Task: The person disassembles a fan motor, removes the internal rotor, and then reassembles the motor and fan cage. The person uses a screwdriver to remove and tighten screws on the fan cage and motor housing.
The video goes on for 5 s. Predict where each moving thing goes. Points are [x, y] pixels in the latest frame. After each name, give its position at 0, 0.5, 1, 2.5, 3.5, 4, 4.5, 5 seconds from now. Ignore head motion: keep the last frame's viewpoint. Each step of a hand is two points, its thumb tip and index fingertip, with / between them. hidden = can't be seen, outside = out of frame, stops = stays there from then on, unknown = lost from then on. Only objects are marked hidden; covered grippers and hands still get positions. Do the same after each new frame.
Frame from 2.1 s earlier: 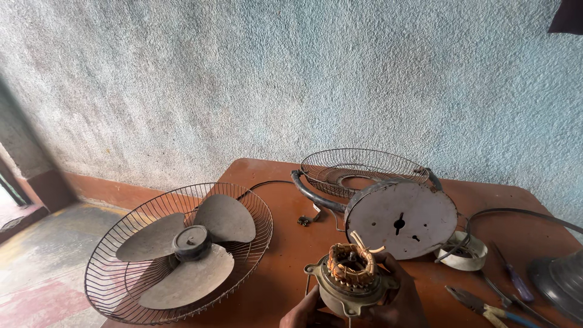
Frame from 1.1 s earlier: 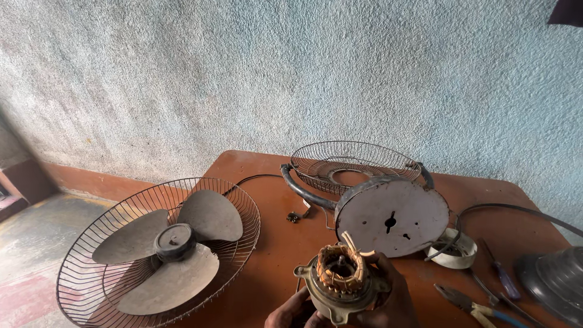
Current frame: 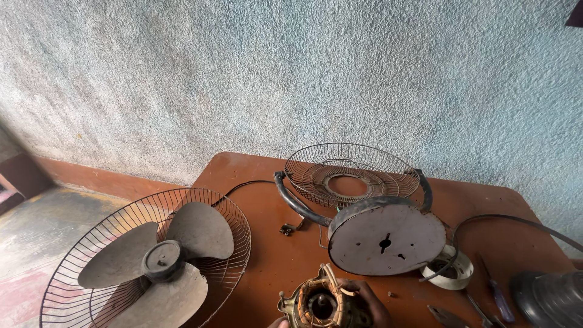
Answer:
fan motor with copper windings: [322, 306] [324, 306] [324, 307] [401, 242] [511, 172] [505, 167] [502, 182] [527, 219]
left hand: [305, 318]/[301, 307] [301, 314]/[298, 307] [302, 312]/[300, 308] [388, 221]/[387, 244] [462, 144]/[463, 178] [317, 192]/[293, 191] [372, 225]/[368, 216] [402, 312]/[398, 308]
right hand: [348, 300]/[340, 285] [341, 309]/[340, 279] [342, 311]/[348, 270] [447, 210]/[408, 230] [540, 153]/[492, 172] [523, 151]/[505, 166] [521, 168]/[502, 179] [548, 210]/[521, 208]

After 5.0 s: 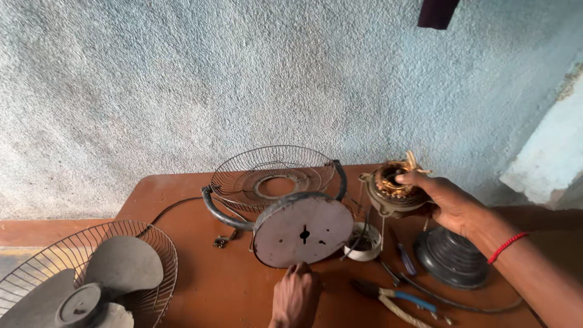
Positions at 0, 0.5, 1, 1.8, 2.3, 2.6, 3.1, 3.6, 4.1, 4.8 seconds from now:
fan motor with copper windings: [395, 188] [374, 200] [367, 196] [238, 284] [236, 290] [237, 292] [236, 296] [237, 295] [231, 301] [231, 303]
left hand: [320, 288]/[317, 285] [282, 281]/[280, 277] [248, 279]/[245, 282] [177, 286]/[187, 301] [189, 288]/[189, 305] [194, 289]/[192, 303] [187, 291]/[187, 309] [185, 295]/[186, 313] [183, 308]/[186, 325] [182, 311]/[179, 318]
right hand: [403, 178]/[394, 179] [380, 193]/[370, 189] [377, 193]/[361, 190] [232, 291]/[229, 284] [223, 303]/[226, 294] [222, 302]/[237, 283] [229, 291]/[239, 284] [240, 271]/[244, 281] [228, 291]/[235, 293] [240, 282]/[247, 276]

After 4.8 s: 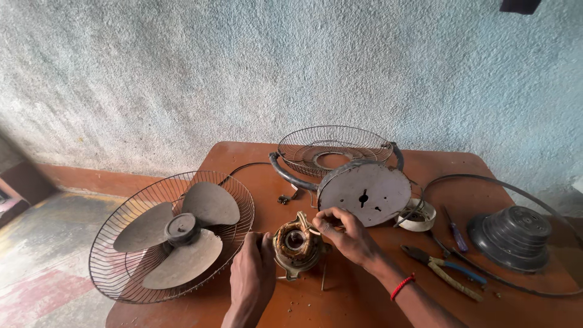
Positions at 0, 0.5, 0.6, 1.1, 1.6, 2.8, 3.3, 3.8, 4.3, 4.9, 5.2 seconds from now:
small screw: hidden [341, 225] [353, 223] [393, 217] [398, 214] [391, 192] stops
left hand: [271, 235]/[265, 243] [337, 224]/[330, 227] [353, 224]/[346, 224] [393, 217]/[386, 224] [390, 204]/[387, 201] [382, 189]/[386, 161] stops
right hand: [316, 221]/[317, 222] [348, 230]/[348, 231] [354, 232]/[353, 232] [393, 226]/[389, 221] [402, 214]/[402, 209] [395, 199]/[396, 194] [393, 197]/[394, 193] [395, 193]/[395, 192] [391, 194]/[393, 197] stops

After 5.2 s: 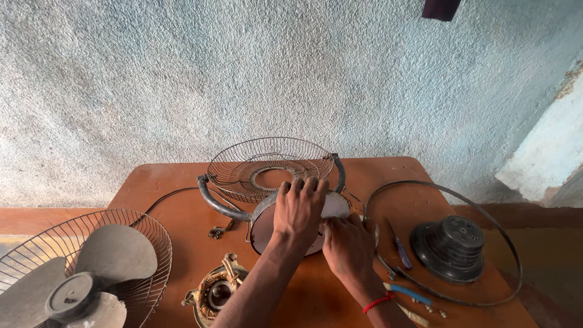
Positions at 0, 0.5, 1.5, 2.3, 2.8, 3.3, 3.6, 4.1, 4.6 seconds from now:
purple-handled screwdriver: [399, 247] [399, 247] [399, 247] [403, 227] [350, 244] [347, 248] [350, 247] [346, 246] [337, 237]
right hand: [328, 226]/[327, 230] [326, 229]/[331, 228] [352, 222]/[355, 221] [401, 234]/[407, 246] [356, 255]/[362, 257] [346, 256]/[355, 261] [348, 252]/[358, 257] [343, 250]/[350, 248] [335, 252]/[342, 249]

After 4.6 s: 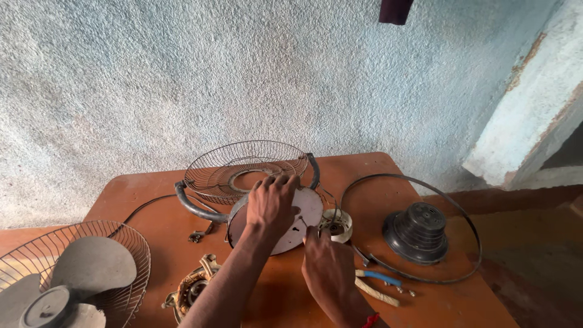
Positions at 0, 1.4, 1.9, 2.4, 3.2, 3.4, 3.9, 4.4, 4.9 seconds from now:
purple-handled screwdriver: [309, 228] [320, 232] [313, 229] [311, 234] [313, 233] [314, 232] [314, 233] [311, 227] [317, 235]
right hand: [308, 242]/[315, 239] [314, 234]/[316, 233] [314, 241]/[315, 234] [313, 226]/[316, 240] [311, 236]/[314, 239] [311, 235]/[315, 236] [311, 236]/[316, 240] [309, 231]/[317, 236] [318, 225]/[313, 236]

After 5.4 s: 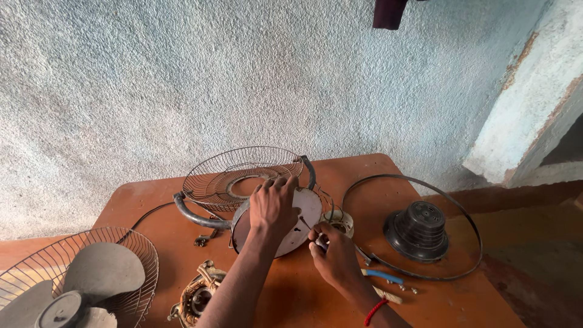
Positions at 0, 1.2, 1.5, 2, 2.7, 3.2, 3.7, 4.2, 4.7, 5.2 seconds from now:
purple-handled screwdriver: [318, 238] [315, 234] [309, 228] [312, 227] [312, 230] [316, 231] [310, 224] [310, 226] [316, 228] [348, 221]
right hand: [311, 244]/[314, 241] [311, 240]/[314, 230] [310, 237]/[311, 233] [315, 229]/[311, 232] [315, 233]/[312, 233] [311, 235]/[322, 246] [313, 232]/[327, 246] [312, 231]/[321, 243] [315, 228]/[318, 241] [340, 221]/[341, 233]

